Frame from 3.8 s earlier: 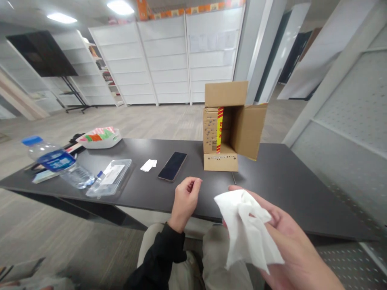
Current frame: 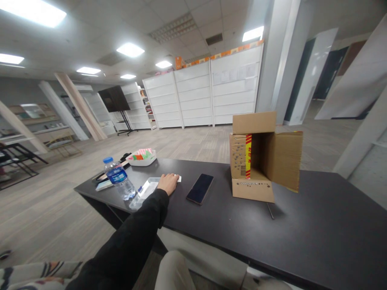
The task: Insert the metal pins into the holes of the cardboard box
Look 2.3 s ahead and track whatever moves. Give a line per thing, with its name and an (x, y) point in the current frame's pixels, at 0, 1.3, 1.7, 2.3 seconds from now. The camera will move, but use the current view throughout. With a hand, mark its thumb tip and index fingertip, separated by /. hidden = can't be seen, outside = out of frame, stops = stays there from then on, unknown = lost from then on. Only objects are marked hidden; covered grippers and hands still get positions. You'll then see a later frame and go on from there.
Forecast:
left hand: (176, 180)/(177, 181) (190, 177)/(189, 178) (219, 234)/(218, 232) (252, 282)/(246, 257)

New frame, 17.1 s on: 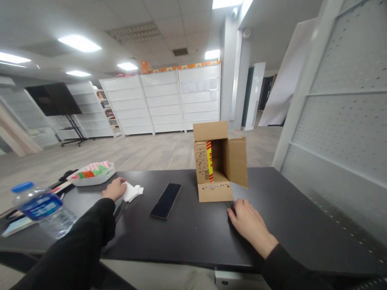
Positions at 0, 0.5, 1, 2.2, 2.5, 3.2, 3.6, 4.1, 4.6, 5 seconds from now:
white paper tissue: (137, 210) (128, 194) stops
thin metal pin: (230, 206) (231, 207) (225, 186) (217, 182) (216, 183) (214, 184) stops
right hand: (233, 208)/(237, 209) (235, 211)/(235, 212) (229, 187)/(227, 188) (226, 183)/(223, 180) (224, 184)/(221, 181) (222, 185)/(220, 185) stops

